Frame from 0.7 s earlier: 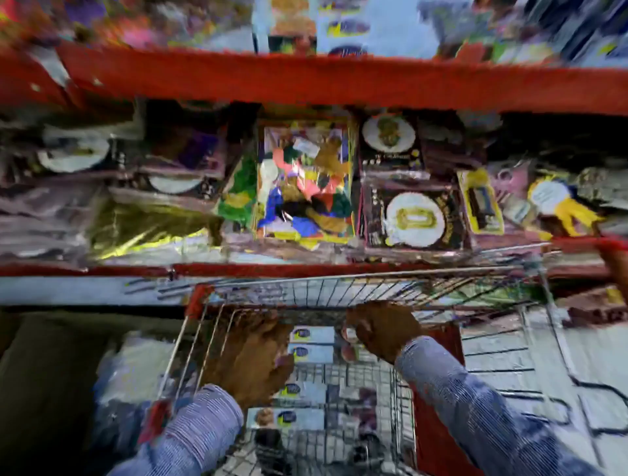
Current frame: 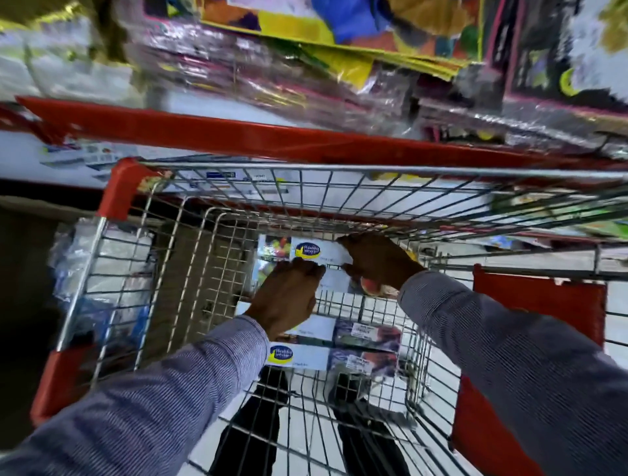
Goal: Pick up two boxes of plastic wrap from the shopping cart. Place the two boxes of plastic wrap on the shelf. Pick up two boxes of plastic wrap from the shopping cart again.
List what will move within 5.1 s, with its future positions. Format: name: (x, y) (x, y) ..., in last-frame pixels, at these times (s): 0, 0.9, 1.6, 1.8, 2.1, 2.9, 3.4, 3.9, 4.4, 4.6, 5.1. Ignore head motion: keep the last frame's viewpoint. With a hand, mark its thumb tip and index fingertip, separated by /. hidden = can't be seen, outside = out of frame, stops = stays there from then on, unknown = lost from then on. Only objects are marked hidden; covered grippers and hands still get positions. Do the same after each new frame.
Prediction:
white plastic wrap box with mixed fruit print: (331, 253) (396, 232) hidden hidden hidden hidden hidden hidden hidden hidden hidden
white plastic wrap box with watermelon print: (329, 280) (345, 330) hidden hidden hidden hidden hidden hidden hidden hidden hidden
left hand: (309, 292)/(319, 265) (292, 393)/(313, 302) unknown
right hand: (342, 266)/(342, 238) (413, 262)/(412, 192) unknown

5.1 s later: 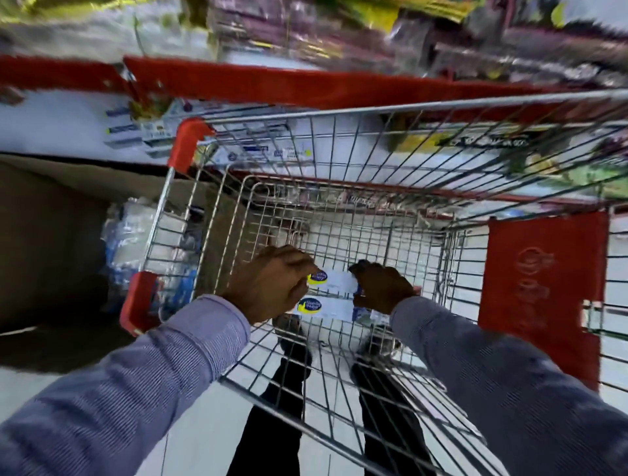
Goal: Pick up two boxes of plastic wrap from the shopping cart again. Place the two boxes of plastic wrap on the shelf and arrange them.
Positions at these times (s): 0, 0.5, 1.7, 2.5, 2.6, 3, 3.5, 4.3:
white and purple plastic wrap box: (343, 284) (368, 248) hidden hidden hidden hidden hidden hidden
left hand: (304, 284)/(314, 276) (327, 304)/(332, 290) unknown
right hand: (356, 299)/(356, 271) (384, 272)/(388, 249) unknown

